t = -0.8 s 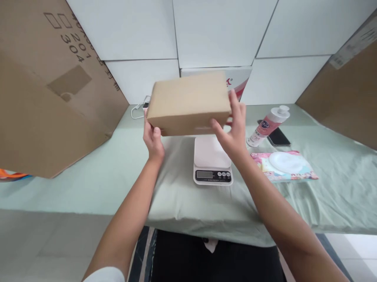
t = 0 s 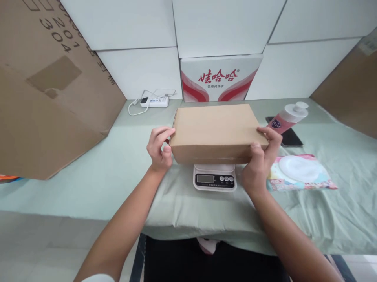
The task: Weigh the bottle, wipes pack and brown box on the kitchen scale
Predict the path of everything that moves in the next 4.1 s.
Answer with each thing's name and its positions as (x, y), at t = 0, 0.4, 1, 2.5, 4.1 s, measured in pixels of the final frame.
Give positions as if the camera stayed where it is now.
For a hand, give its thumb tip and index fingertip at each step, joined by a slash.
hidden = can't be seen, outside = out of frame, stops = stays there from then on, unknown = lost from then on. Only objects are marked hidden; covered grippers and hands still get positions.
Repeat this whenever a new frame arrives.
white bottle with pink label: (282, 124) (282, 124) (282, 124) (282, 124) (275, 128)
small brown cardboard box: (217, 135) (218, 134) (220, 135) (219, 134) (166, 117)
left hand: (166, 146)/(174, 131) (171, 147)/(179, 132) (170, 147)/(176, 130) (173, 140)/(178, 132) (121, 125)/(129, 119)
right hand: (254, 144)/(256, 130) (255, 147)/(259, 136) (258, 148)/(262, 137) (254, 140)/(264, 129) (270, 121)/(287, 117)

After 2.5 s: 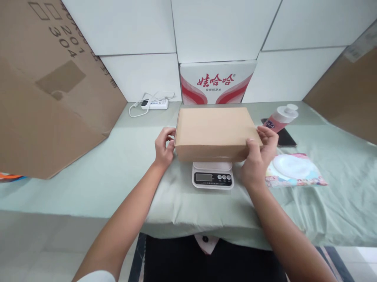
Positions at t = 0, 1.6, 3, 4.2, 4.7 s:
white bottle with pink label: (276, 124) (269, 129) (218, 133) (285, 130) (281, 136)
small brown cardboard box: (216, 135) (166, 119) stops
left hand: (173, 140)/(177, 132) (123, 126)/(130, 120) unknown
right hand: (248, 139)/(257, 129) (264, 122)/(279, 118) (205, 132)/(227, 101) (277, 129)/(308, 119) (276, 136)/(299, 122)

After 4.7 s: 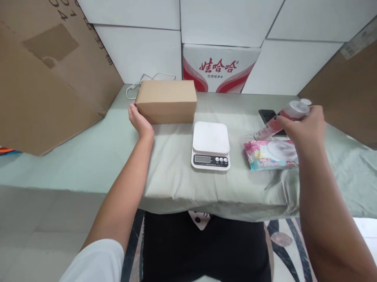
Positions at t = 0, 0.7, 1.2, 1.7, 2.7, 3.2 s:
small brown cardboard box: (167, 101) (168, 101) (165, 85) (213, 113) (216, 119) (216, 119)
left hand: (127, 100)/(139, 99) (127, 101)/(140, 97) (125, 98)/(137, 94) (158, 110)/(169, 110) (164, 113)/(168, 109) (156, 107)/(162, 113)
right hand: (273, 123)/(296, 110) (198, 108)/(201, 95) (197, 99)/(197, 79) (232, 137)/(263, 115) (241, 138)/(259, 122) (243, 137)/(259, 121)

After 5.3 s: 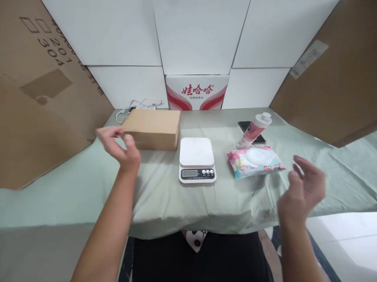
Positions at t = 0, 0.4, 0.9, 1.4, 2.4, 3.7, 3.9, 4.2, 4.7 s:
small brown cardboard box: (151, 129) (151, 129) (142, 124) stops
colorful wet wipes pack: (256, 162) (256, 162) (256, 162) (257, 162) (197, 143) (197, 146) (214, 150) (273, 173) (270, 165)
left hand: (130, 135)/(127, 132) (254, 181)/(244, 147) (170, 134)/(168, 122) (247, 181)/(244, 148) (185, 155)/(182, 125) (186, 159)/(175, 129) (199, 167)/(188, 130) (264, 195)/(254, 148) (262, 181)/(253, 148)
right hand: (284, 169)/(290, 158) (279, 164)/(278, 155) unknown

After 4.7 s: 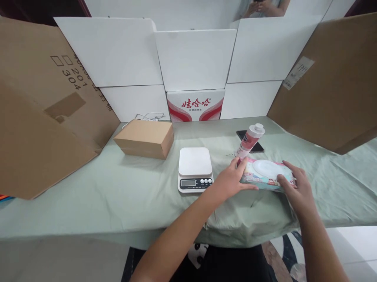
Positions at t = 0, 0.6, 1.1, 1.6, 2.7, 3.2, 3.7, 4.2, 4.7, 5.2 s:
white bottle with pink label: (249, 141) (245, 140) (195, 144) (195, 143) (241, 131) (246, 137) (252, 144) stops
small brown cardboard box: (145, 139) (145, 139) (145, 139) (145, 139) (145, 139) (145, 139) (145, 139) (152, 128) (195, 148) (195, 148)
left hand: (260, 191)/(250, 157) (105, 148)/(101, 141) (104, 149)/(105, 148) (110, 147)/(114, 144) (107, 149)/(115, 146) (111, 147)/(119, 145) (109, 145)/(121, 144) (117, 144)/(123, 144) (158, 155)/(158, 157) (158, 153)/(160, 152)
right hand: (278, 174)/(280, 163) (240, 142)/(245, 137) (186, 145)/(194, 134) (188, 146)/(195, 132) (228, 137)/(243, 126) unknown

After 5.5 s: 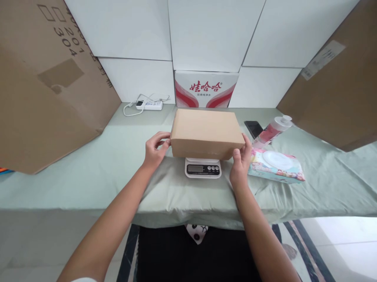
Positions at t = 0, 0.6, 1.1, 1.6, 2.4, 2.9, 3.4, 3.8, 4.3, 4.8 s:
white bottle with pink label: (270, 132) (270, 132) (270, 132) (270, 132) (270, 132) (270, 133) (213, 123) (208, 128) stops
small brown cardboard box: (207, 135) (204, 131) (170, 110) (162, 117) stops
left hand: (170, 139)/(173, 138) (166, 137)/(171, 133) (140, 122)/(148, 115) (125, 121)/(139, 118) (126, 125)/(136, 121) (127, 124)/(137, 119) (126, 123)/(134, 119) (125, 124)/(131, 119) (121, 126)/(129, 123) (121, 127)/(129, 124)
right hand: (235, 149)/(240, 133) (234, 146)/(239, 130) (197, 104)/(195, 102) (189, 111)/(185, 112) (274, 137)/(285, 148) (258, 136)/(263, 135) (201, 126)/(210, 124) (197, 130)/(205, 127) (223, 124)/(221, 113) (210, 131)/(209, 119)

